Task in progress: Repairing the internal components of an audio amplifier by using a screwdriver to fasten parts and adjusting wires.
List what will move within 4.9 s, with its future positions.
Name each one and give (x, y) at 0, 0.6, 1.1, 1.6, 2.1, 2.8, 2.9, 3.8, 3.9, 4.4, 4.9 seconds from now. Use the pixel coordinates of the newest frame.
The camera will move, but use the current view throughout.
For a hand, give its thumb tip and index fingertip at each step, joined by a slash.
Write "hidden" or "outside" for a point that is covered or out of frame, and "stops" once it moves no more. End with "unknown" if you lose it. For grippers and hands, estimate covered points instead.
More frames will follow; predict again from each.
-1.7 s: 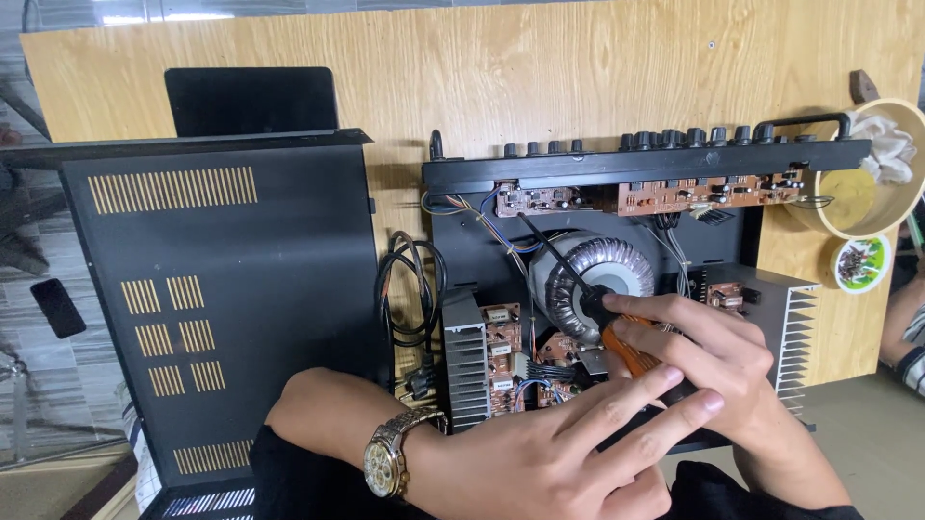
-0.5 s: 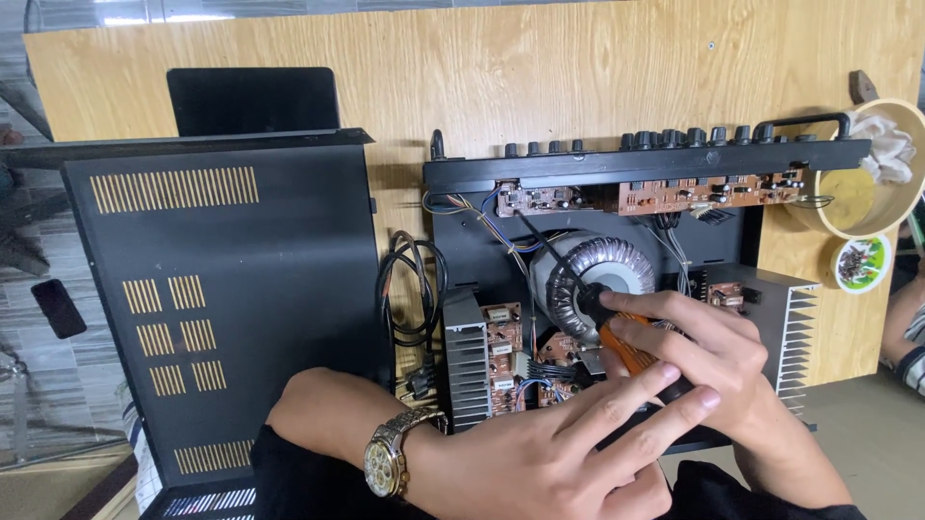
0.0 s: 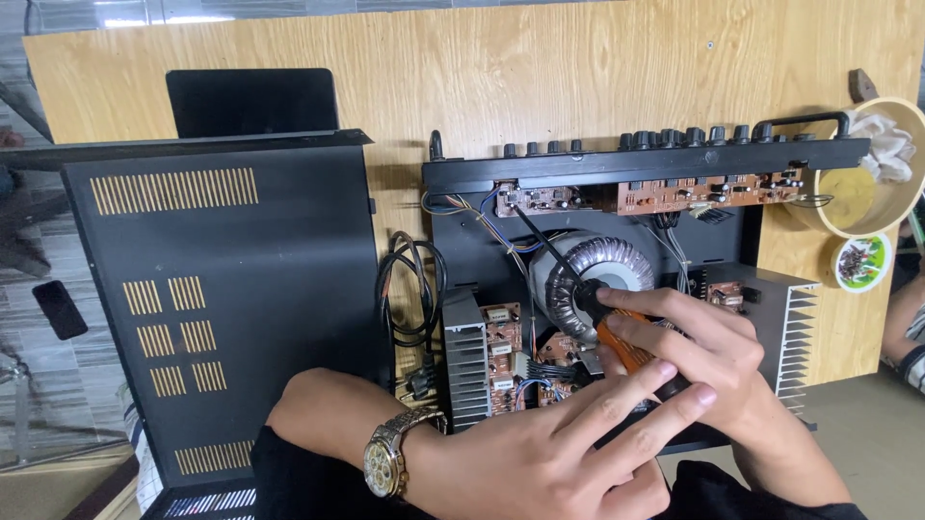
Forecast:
left hand: (663, 476)/(628, 457) (669, 492)/(668, 421) (668, 498)/(657, 437) (671, 498)/(647, 441) (669, 488)/(645, 445) (677, 482)/(705, 409) (677, 481)/(702, 407) (678, 490)/(698, 414) stops

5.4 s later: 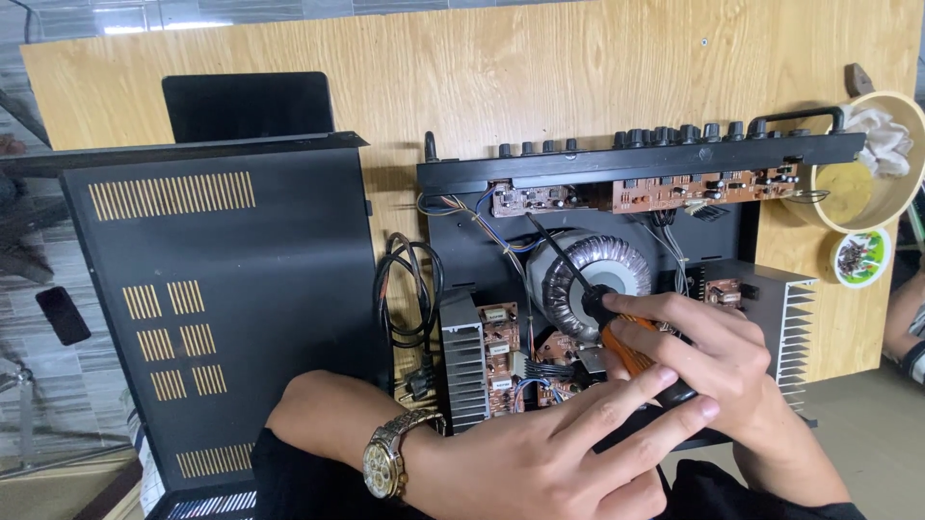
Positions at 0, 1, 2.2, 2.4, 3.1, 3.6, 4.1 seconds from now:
orange and black screwdriver: (603, 308) (628, 299) (619, 293) (617, 292) (617, 290) (627, 286) (654, 257)
left hand: (669, 482)/(700, 408) (675, 480)/(709, 411) (671, 465)/(672, 412) (672, 468)/(680, 408) (673, 465)/(647, 435) (670, 468)/(660, 419) (673, 488)/(644, 457)
right hand: (610, 339)/(620, 336) (634, 331)/(644, 324) (624, 324)/(634, 317) (623, 326)/(633, 317) (625, 321)/(634, 314) (628, 323)/(647, 310) (665, 272)/(693, 264)

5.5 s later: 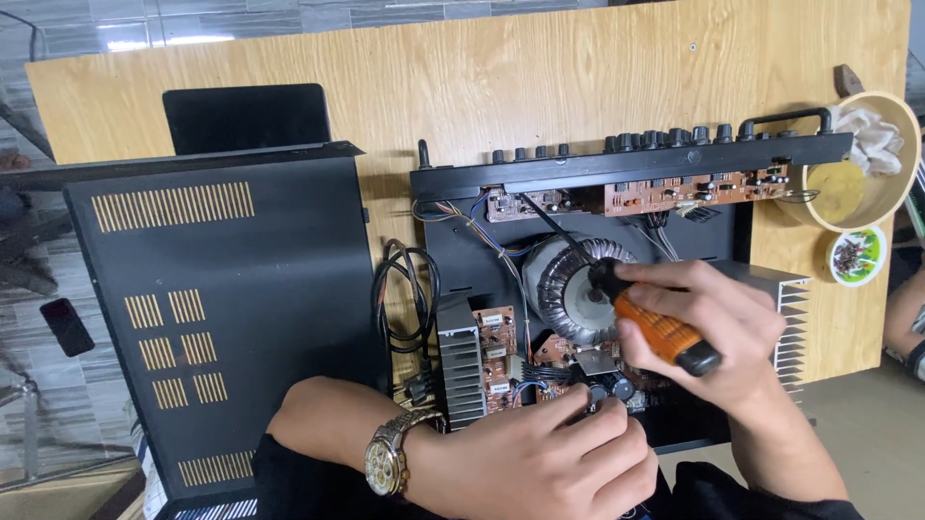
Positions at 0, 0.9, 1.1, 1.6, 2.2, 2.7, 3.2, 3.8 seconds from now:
orange and black screwdriver: (611, 282) (568, 298) (571, 298) (574, 297) (579, 297) (589, 290) (595, 294) (595, 301)
right hand: (613, 319)/(636, 303) (564, 339)/(577, 325) (568, 340)/(582, 325) (569, 341)/(585, 325) (575, 340)/(590, 322) (591, 324)/(606, 314) (601, 330)/(616, 316) (595, 336)/(610, 325)

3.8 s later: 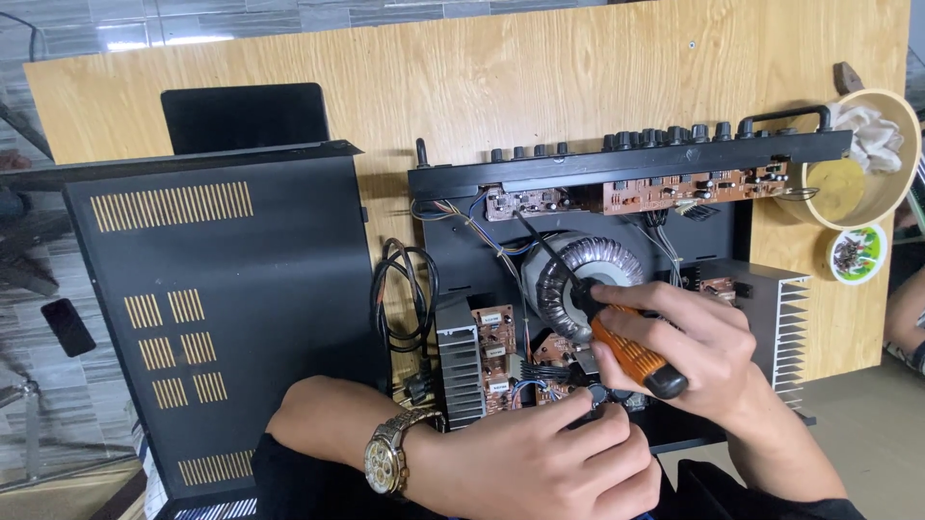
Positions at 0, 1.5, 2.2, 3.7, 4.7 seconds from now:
orange and black screwdriver: (593, 300) (585, 311) (617, 308) (636, 293) (641, 289)
right hand: (593, 336)/(607, 325) (585, 348)/(600, 337) (611, 341)/(629, 328) (634, 323)/(648, 315) (637, 319)/(653, 309)

